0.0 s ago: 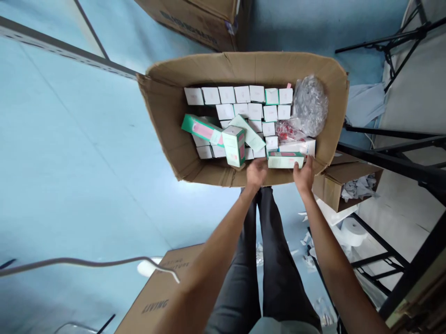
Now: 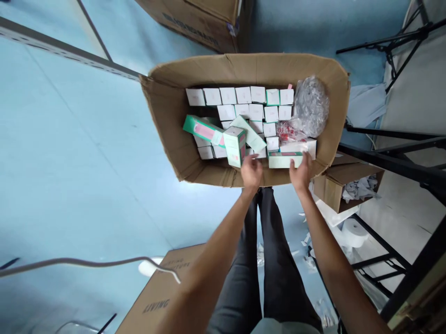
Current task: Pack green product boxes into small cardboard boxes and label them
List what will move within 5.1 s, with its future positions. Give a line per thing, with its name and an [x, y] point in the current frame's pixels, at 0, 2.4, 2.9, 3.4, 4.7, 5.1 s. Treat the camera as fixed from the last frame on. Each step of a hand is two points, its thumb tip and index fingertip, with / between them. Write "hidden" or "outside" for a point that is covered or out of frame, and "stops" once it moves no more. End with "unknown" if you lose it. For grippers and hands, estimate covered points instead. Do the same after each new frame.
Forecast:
green and pink product box: [286, 161] [285, 159] [284, 170] outside outside outside
right hand: [289, 160]/[297, 152] [293, 158]/[298, 154] [299, 170]/[302, 162] outside outside outside

